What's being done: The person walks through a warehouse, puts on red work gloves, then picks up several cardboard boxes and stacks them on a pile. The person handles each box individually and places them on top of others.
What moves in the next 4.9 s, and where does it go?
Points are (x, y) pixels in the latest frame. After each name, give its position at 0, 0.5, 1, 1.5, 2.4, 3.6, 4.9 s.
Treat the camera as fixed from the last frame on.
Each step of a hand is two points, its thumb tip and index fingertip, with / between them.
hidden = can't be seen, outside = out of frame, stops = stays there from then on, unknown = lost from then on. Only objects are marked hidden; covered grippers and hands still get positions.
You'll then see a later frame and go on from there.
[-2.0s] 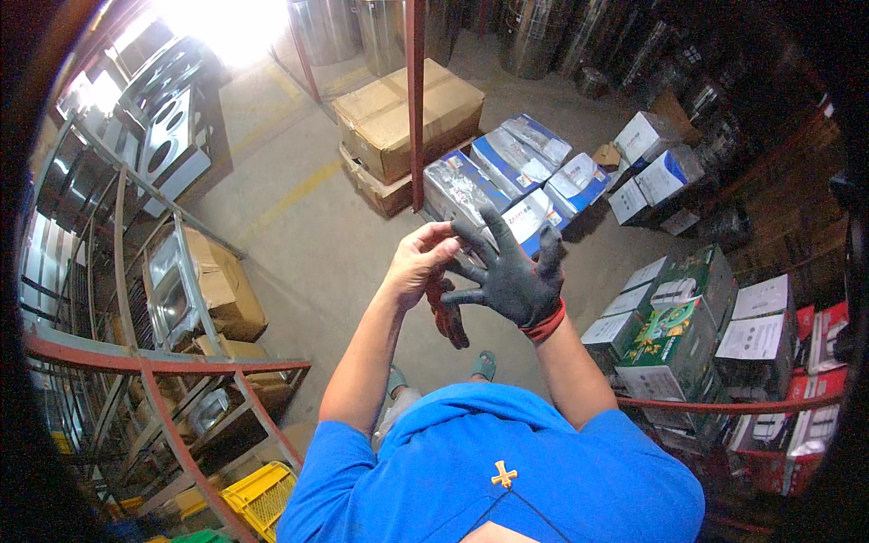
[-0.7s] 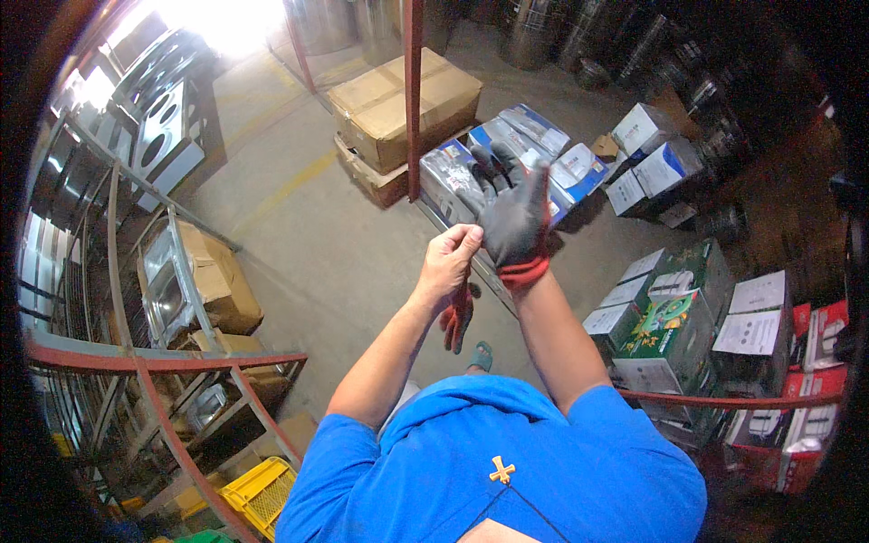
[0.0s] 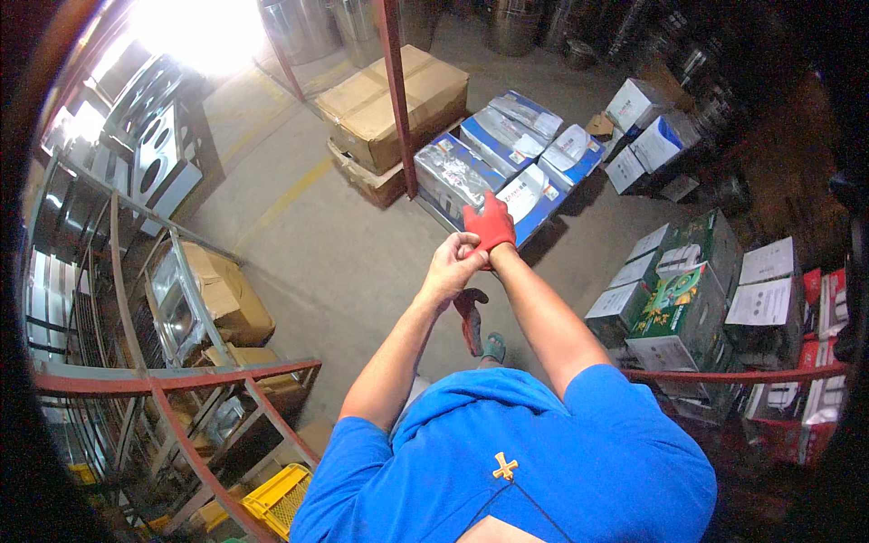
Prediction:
red and grey work glove: (468, 316) (477, 314) (485, 312) (423, 276) (472, 340) (479, 324) (455, 290)
left hand: (481, 250)/(480, 242) (513, 265)/(502, 261) (480, 253)/(481, 251) (475, 268)/(472, 257) (507, 284)/(494, 281) (506, 270)/(503, 261) (451, 288)/(456, 278)
right hand: (466, 209)/(489, 192) (460, 248)/(475, 237) (523, 195)/(500, 201) (536, 189)/(515, 187) (516, 206)/(521, 212) (489, 235)/(491, 246) (469, 269)/(451, 271)

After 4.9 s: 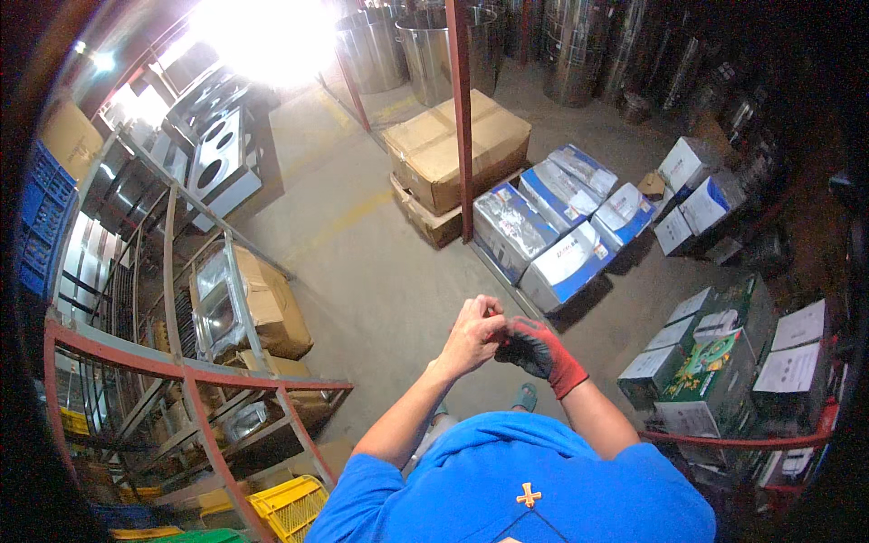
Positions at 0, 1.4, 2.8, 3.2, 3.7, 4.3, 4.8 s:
red and grey work glove: (502, 339) (470, 327) (433, 260) (446, 262) (454, 291) (453, 295) (434, 273)
left hand: (499, 338)/(505, 329) (466, 318)/(472, 319) (422, 235)/(437, 229) (459, 250)/(447, 240) (482, 294)/(479, 287) (484, 301)/(479, 273) (456, 256)/(445, 240)
right hand: (518, 321)/(500, 322) (479, 345)/(481, 341) (435, 303)/(441, 294) (467, 282)/(477, 276) (463, 290)/(465, 279) (457, 292)/(456, 288) (436, 305)/(434, 290)

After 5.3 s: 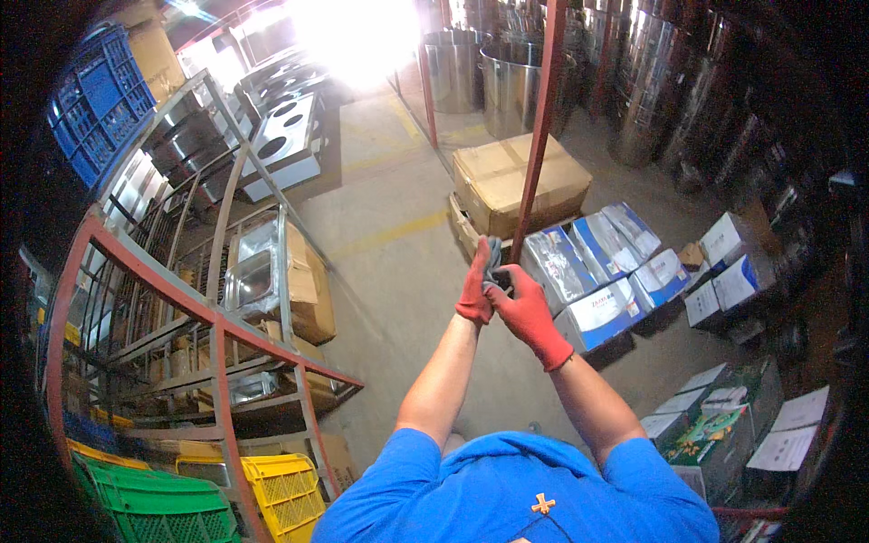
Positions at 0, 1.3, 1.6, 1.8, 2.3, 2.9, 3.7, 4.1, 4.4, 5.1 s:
red and grey work glove: (478, 282) (480, 283) (479, 285) (481, 286) (486, 283) (490, 281) (478, 297) (476, 298) (475, 303) (489, 299)
left hand: (480, 241)/(498, 243) (499, 259)/(484, 227) (505, 253)/(495, 233) (504, 251)/(498, 233) (510, 247)/(505, 230) (518, 254)/(499, 220) (517, 277)/(502, 238) (437, 258)/(491, 232) (438, 261)/(497, 239) (483, 264)/(480, 243)
right hand: (487, 290)/(493, 281) (503, 258)/(500, 261) (491, 274)/(488, 271) (491, 284)/(494, 278) (509, 279)/(510, 285) (518, 285)/(520, 286) (493, 293)/(495, 294) (527, 273)/(529, 261) (504, 287)/(518, 259) (498, 265)/(482, 264)

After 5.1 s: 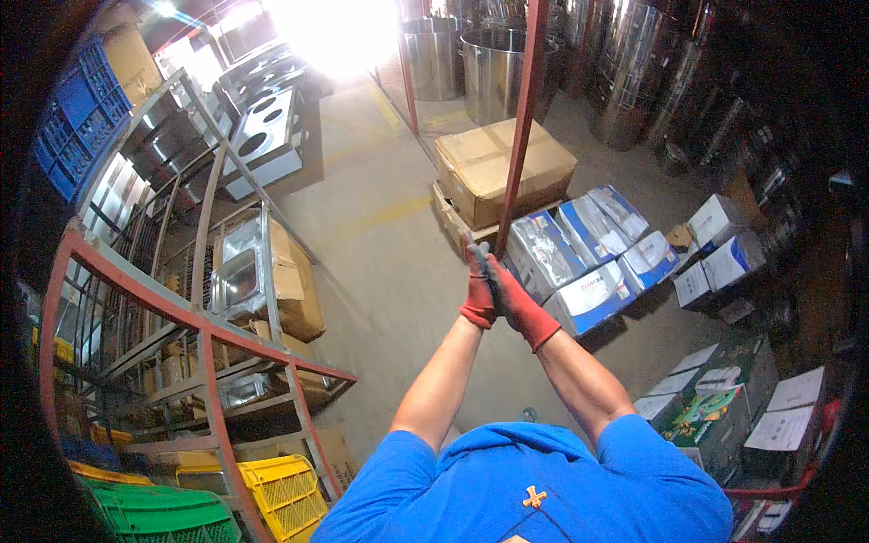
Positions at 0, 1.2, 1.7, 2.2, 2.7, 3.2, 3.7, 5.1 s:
red and grey work glove: (478, 288) (475, 261) (474, 272) (463, 254) (457, 275) (463, 290) (476, 334) (475, 313)
left hand: (470, 252)/(467, 231) (445, 222)/(466, 226) (443, 237)/(465, 243) (420, 223)/(453, 211) (462, 241)/(436, 239) (484, 272)/(465, 261) (496, 345)/(495, 338) (496, 331)/(497, 305)
right hand: (487, 253)/(469, 252) (505, 289)/(509, 270) (502, 286)/(497, 292) (478, 288)/(479, 290) (477, 302)/(485, 295) (472, 319)/(476, 313) (482, 333)/(485, 333) (470, 333)/(471, 325)

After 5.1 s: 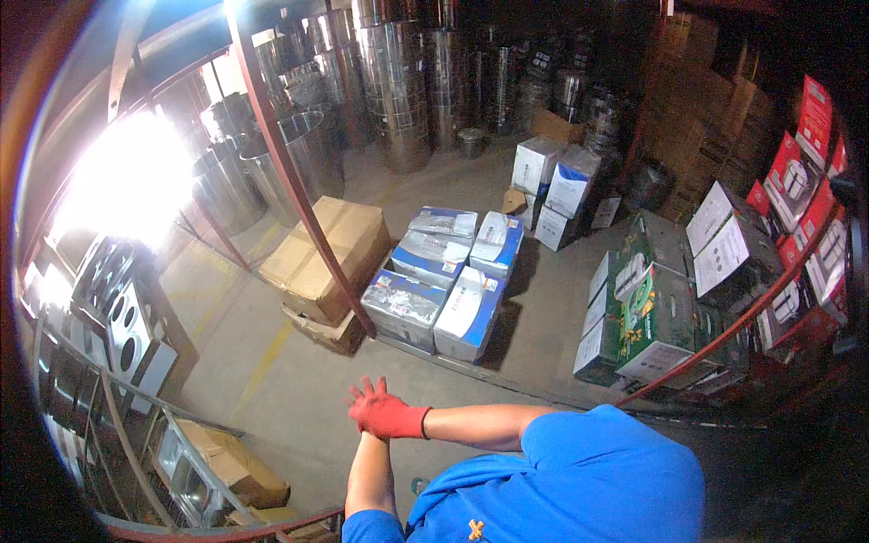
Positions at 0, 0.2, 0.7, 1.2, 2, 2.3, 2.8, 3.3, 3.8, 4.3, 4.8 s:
red and grey work glove: (364, 405) (369, 411) (356, 396) (364, 389) (361, 383) (338, 372) (343, 363) (333, 368) (339, 380) (342, 384) (353, 447)
left hand: (395, 404)/(380, 384) (392, 408)/(384, 406) (377, 378)/(355, 370) (353, 364)/(357, 363) (356, 358)/(363, 356) (334, 341)/(330, 340) (351, 336)/(342, 334) (300, 345)/(317, 339) (312, 360)/(332, 354) (307, 367)/(327, 359) (339, 424)/(349, 422)
right hand: (369, 425)/(364, 417) (374, 423)/(370, 419) (361, 415)/(365, 402) (375, 409)/(382, 401) (366, 404)/(369, 394) (355, 409)/(355, 403) (339, 391)/(349, 388) (362, 400)/(362, 391) (366, 401)/(362, 394) (379, 428)/(380, 421) (445, 407)/(450, 409)

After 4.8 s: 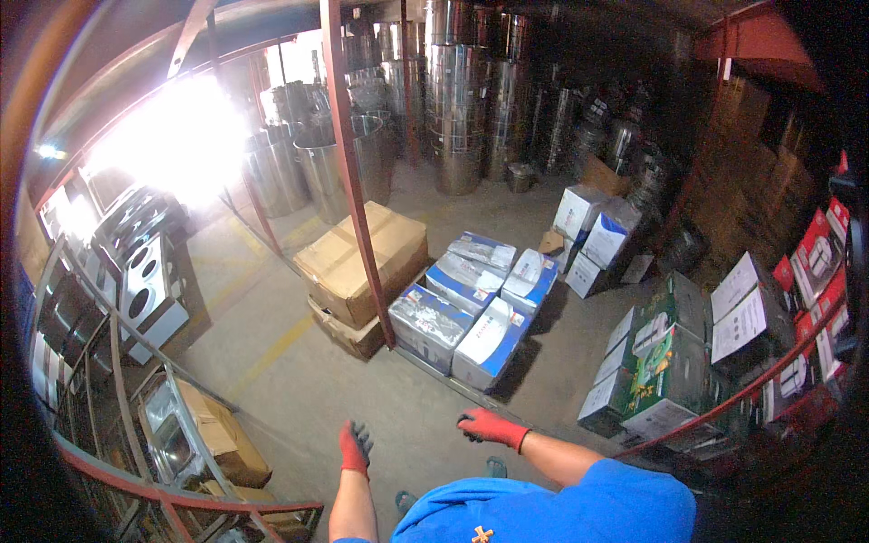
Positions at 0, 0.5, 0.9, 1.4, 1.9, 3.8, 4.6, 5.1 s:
red and grey work glove: (354, 447) (359, 524) (392, 454) (436, 428) (546, 389) (570, 247) (518, 350) (498, 362)
left hand: (346, 422)/(355, 422) (374, 515)/(370, 517) (412, 441)/(410, 444) (457, 419)/(449, 424) (553, 402)/(559, 393) (587, 255)/(587, 267) (534, 343)/(517, 351) (507, 358)/(494, 354)
right hand: (458, 425)/(461, 428) (539, 479)/(545, 481) (559, 463)/(562, 467) (601, 461)/(599, 464) (609, 456)/(614, 454) (658, 352)/(655, 355) (649, 334)/(647, 336) (648, 422)/(645, 427)

